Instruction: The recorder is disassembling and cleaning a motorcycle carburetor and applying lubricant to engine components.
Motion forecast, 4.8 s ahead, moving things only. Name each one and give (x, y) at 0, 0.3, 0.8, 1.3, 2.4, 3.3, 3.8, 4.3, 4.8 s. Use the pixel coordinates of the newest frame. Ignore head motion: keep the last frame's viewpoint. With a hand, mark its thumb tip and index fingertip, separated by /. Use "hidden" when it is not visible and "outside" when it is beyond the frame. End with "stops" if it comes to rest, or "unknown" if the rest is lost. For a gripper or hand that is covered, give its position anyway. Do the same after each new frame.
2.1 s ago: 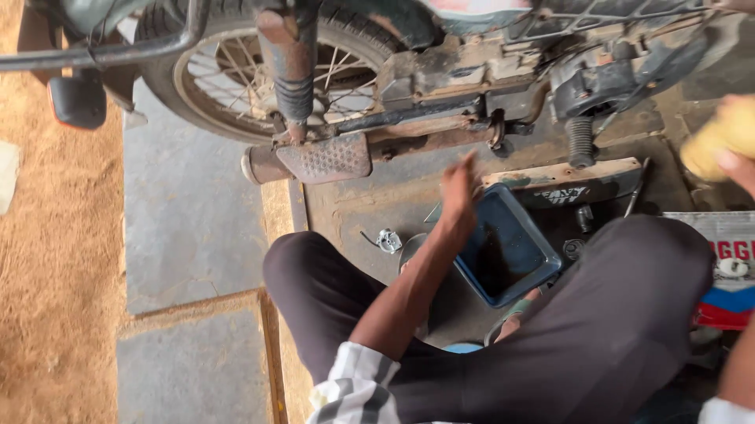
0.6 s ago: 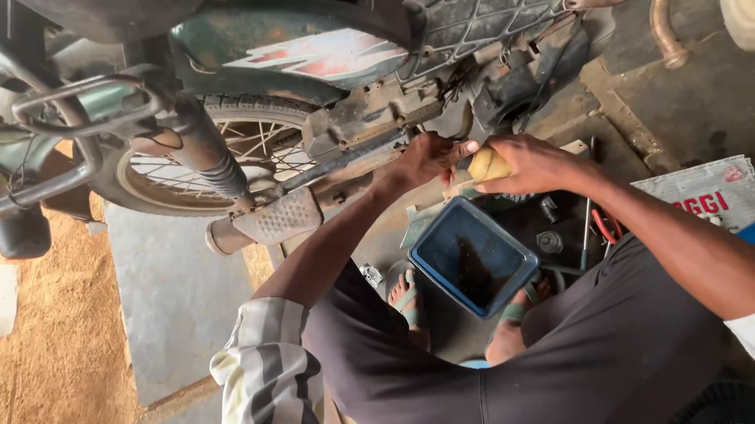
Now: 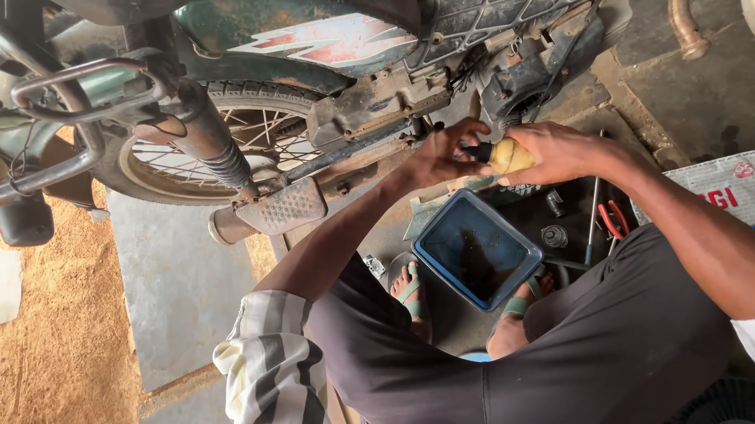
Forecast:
yellow plastic bottle: (508, 155) (511, 159) (510, 154) (506, 149) (489, 146) (480, 139) (527, 95) (535, 90) (525, 101)
blue nozzle cap: (478, 152) (483, 158) (483, 150) (478, 144) hidden outside stops
left hand: (488, 162)/(486, 140) (487, 142)/(476, 174) (490, 138)/(485, 152) (486, 125)/(471, 154) outside (470, 123)/(470, 118) (482, 131)/(464, 124) (484, 124)/(478, 119) (449, 116)/(456, 108)
right hand: (507, 186)/(519, 156) (508, 189)/(516, 159) (503, 185)/(511, 152) (500, 180)/(507, 143) (473, 164)/(490, 145) (463, 154)/(479, 147) (520, 88)/(523, 88) (534, 79)/(531, 76) (523, 92)/(521, 84)

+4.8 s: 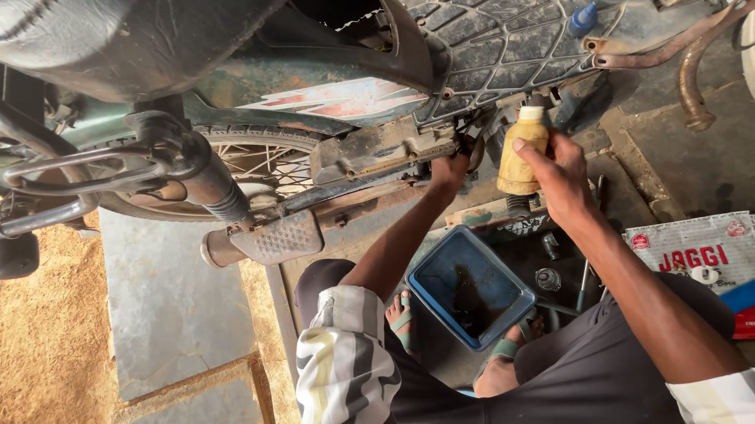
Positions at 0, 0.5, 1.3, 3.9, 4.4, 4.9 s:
yellow plastic bottle: (523, 153) (463, 199) (463, 166) hidden hidden (466, 183)
left hand: (447, 145)/(455, 139) (462, 151)/(469, 140) (458, 144)/(464, 138) outside unknown
right hand: (522, 145)/(520, 136) (453, 196)/(458, 193) (449, 169)/(470, 158) (492, 154)/(484, 151) (499, 157)/(480, 153) (461, 166)/(474, 144)

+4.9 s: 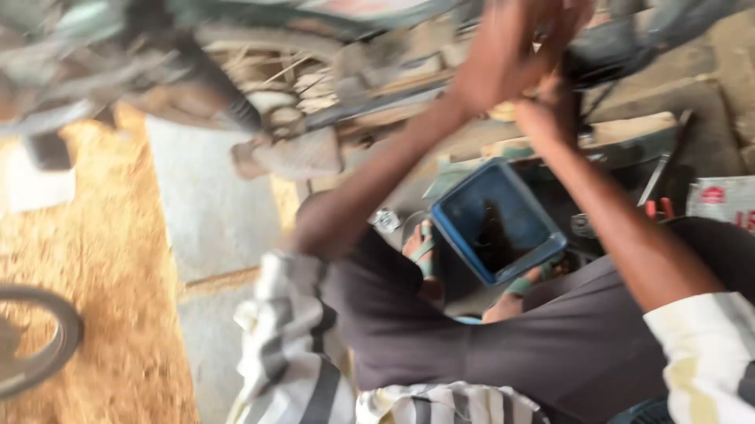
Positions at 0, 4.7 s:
yellow plastic bottle: (505, 111) (534, 108)
left hand: (560, 30)/(551, 14) (542, 133)/(520, 82)
right hand: (502, 89)/(523, 61) (571, 82)/(585, 92)

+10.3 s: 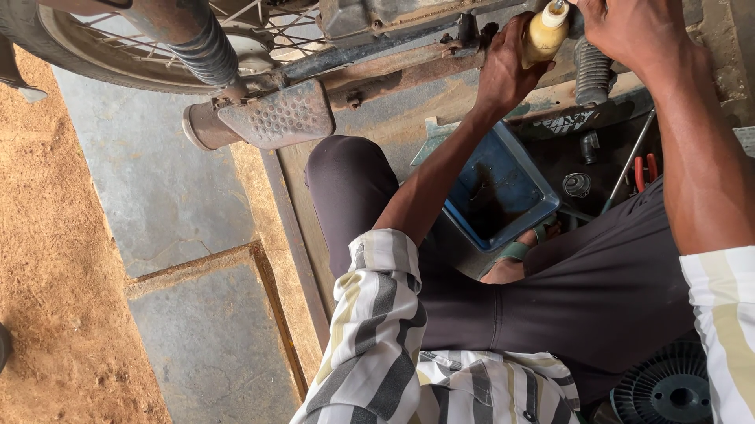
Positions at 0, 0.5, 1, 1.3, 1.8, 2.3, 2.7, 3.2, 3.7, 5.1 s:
right hand: outside/(602, 4) outside outside outside (575, 19)/(595, 4) unknown

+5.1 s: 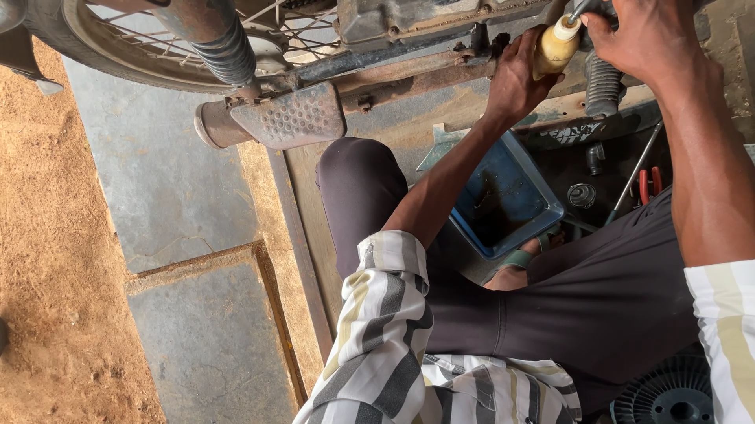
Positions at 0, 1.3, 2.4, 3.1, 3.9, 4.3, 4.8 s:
left hand: (567, 76)/(547, 26) (567, 75)/(545, 25) (561, 74)/(544, 22) (562, 74)/(545, 24) (564, 68)/(540, 19) (566, 66)/(540, 18) (565, 61)/(539, 14)
right hand: (589, 24)/(608, 6) (594, 21)/(608, 11) (593, 20)/(608, 10) (596, 13)/(608, 7) (601, 5)/(616, 15) stops

